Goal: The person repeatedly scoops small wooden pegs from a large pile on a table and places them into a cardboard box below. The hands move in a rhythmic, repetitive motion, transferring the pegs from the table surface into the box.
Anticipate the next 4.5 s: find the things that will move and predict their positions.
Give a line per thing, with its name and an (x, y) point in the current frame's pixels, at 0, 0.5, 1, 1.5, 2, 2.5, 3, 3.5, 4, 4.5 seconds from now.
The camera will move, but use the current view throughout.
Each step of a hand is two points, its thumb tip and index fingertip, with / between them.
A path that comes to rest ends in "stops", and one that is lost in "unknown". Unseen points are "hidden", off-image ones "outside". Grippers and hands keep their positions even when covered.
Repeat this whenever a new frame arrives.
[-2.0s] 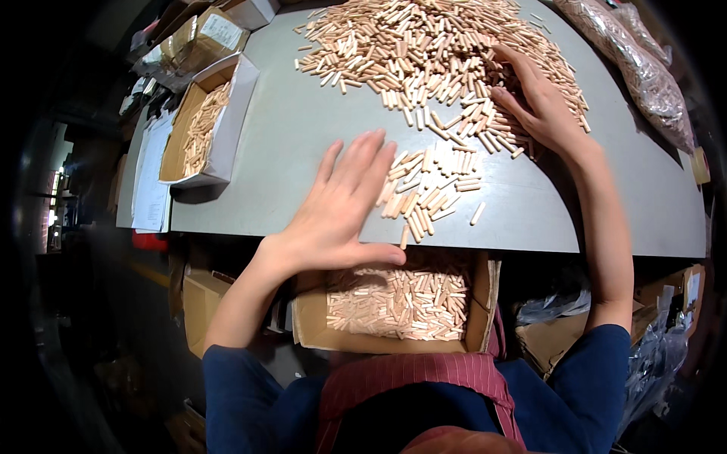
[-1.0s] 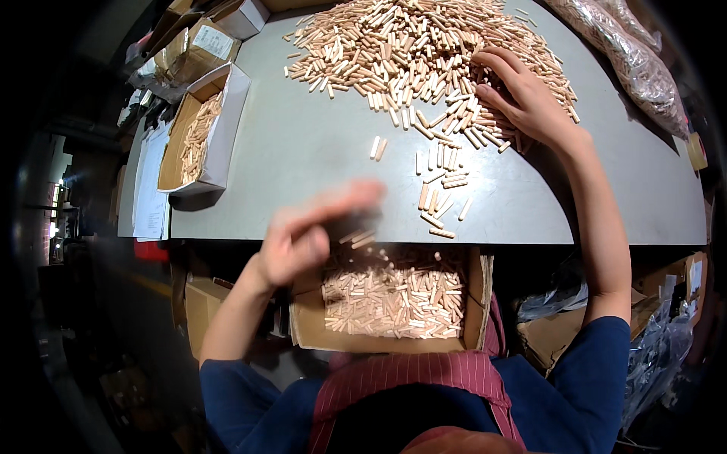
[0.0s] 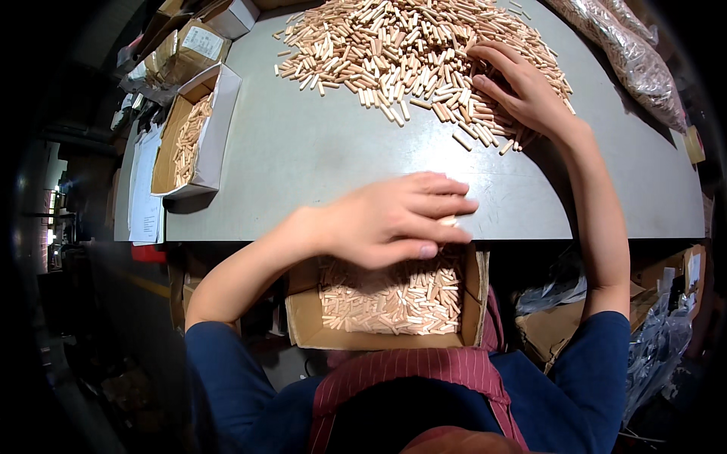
bunch of wooden pegs: hidden (458, 105) (443, 90) (378, 120) (376, 151) (382, 156) (382, 165) (382, 174) (388, 176) (392, 167)
left hand: (432, 254)/(466, 237) (472, 223)/(490, 195) (495, 128)/(502, 102) (424, 167)/(441, 126) (394, 222)/(407, 162) (413, 234)/(423, 159) unknown
right hand: (476, 78)/(472, 53) (520, 38)/(514, 33) (499, 53)/(496, 48) (496, 59)/(493, 55) (490, 65)/(486, 58) (490, 65)/(485, 57) (488, 62)/(484, 54) (492, 60)/(488, 52) (494, 61)/(488, 51) (494, 55)/(492, 33)

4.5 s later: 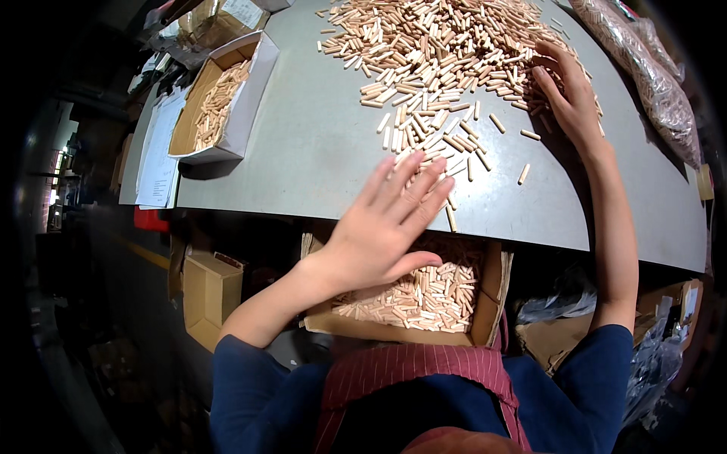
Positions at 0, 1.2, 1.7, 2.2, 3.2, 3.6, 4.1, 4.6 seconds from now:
bunch of wooden pegs: (429, 159) (429, 157) (424, 160) (443, 179) (431, 187) (411, 183) (414, 187) (443, 226)
left hand: (430, 260)/(445, 180) (398, 241)/(414, 174) (344, 115)/(364, 96) (377, 134)/(416, 127) (525, 260)/(528, 172) (475, 275)/(483, 197) (393, 221)/(417, 186) (439, 202)/(468, 211)
right hand: (536, 68)/(537, 47) (533, 75)/(530, 65) (534, 72)/(530, 52) (533, 71)/(529, 58) (528, 75)/(526, 65) (530, 79)/(526, 70) (530, 78)/(526, 69) (526, 74)/(522, 75)

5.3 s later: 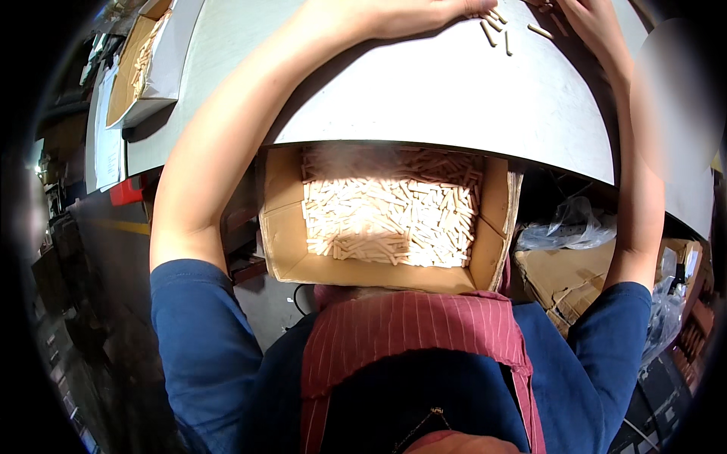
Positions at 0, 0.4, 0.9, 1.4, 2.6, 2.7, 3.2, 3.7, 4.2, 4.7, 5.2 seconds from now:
bunch of wooden pegs: hidden (431, 8) (411, 47) (366, 42) (384, 46) (384, 46) (384, 46) (384, 46) (384, 46) (385, 68) (391, 64)
left hand: outside (456, 1)/outside (422, 90)/(429, 21) (367, 103)/(357, 14) (305, 35)/outside (338, 41)/(343, 7) (407, 37)/(400, 27) (127, 30)/(123, 29) (265, 57)/(272, 38) (304, 88)/(321, 39) (330, 7)/(331, 2)

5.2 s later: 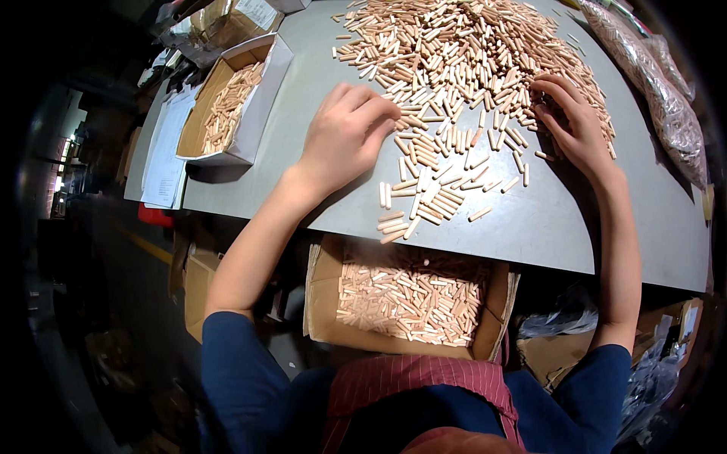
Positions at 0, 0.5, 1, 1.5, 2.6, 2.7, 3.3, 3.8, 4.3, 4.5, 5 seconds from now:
bunch of wooden pegs: (429, 184) (429, 184) (429, 184) (429, 184) (445, 190) (444, 192) (434, 194) (434, 194) (433, 195) (433, 203) (427, 200)
wooden peg: hidden (394, 147) (405, 139) (269, 69) hidden hidden hidden hidden hidden hidden hidden
left hand: (390, 123)/(392, 120) (391, 152)/(388, 139) (397, 149)/(391, 142) (266, 76)/(275, 70) (434, 213)/(433, 141) (435, 218)/(434, 144) (372, 155)/(352, 114) (416, 158)/(414, 154) (422, 143)/(433, 136) (412, 159)/(423, 155) (379, 154)/(364, 118)

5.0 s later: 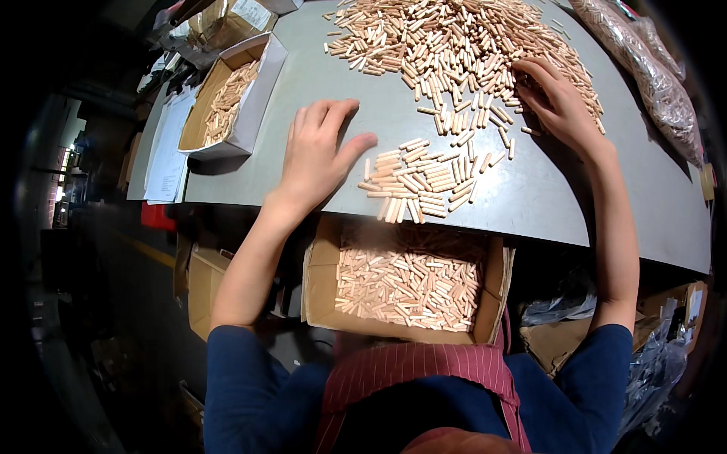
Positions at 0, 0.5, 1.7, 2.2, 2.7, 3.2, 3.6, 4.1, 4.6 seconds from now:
bunch of wooden pegs: (418, 182) (444, 182) (448, 214) hidden hidden hidden hidden hidden hidden
wooden peg: hidden hidden hidden hidden hidden (412, 74) (429, 79) (273, 13) hidden
left hand: (370, 139)/(354, 107) (387, 232)/(383, 129) (434, 237)/(465, 208) (454, 254)/(491, 193) (508, 150)/(512, 101) (430, 77)/(422, 72) (431, 89)/(423, 79) (261, 18)/(250, 23) (394, 65)/(386, 61)
right hand: (521, 88)/(515, 65) (519, 90)/(515, 59) (524, 77)/(523, 66) (539, 62)/(545, 40) (527, 69)/(533, 47) (531, 71)/(531, 53) (531, 78)/(529, 62) (538, 78)/(539, 52) (537, 82)/(535, 66)

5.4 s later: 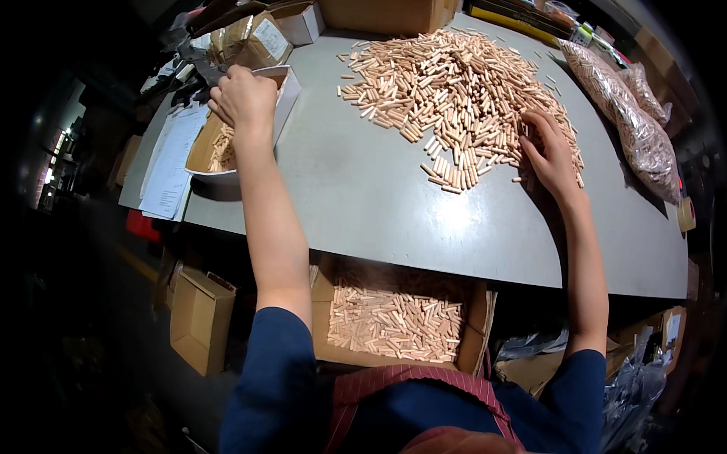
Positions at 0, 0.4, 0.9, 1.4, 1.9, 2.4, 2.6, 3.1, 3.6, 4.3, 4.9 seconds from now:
wooden peg: (451, 190) (451, 190) (452, 210) (436, 229) stops
left hand: (251, 71)/(241, 72) (430, 118)/(429, 89) (448, 176)/(447, 169) (455, 150)/(467, 123) (443, 110)/(448, 93) (444, 115)/(439, 86) (460, 138)/(459, 99) (478, 195)/(499, 169) (477, 205)/(498, 161) (486, 213)/(500, 157) (411, 151)/(419, 120)
right hand: (523, 139)/(523, 118) (524, 135)/(529, 113) (522, 141)/(520, 126) (514, 136)/(521, 110) (468, 176)/(460, 145) (492, 145)/(494, 112) (513, 133)/(524, 107) (504, 137)/(517, 109) unknown

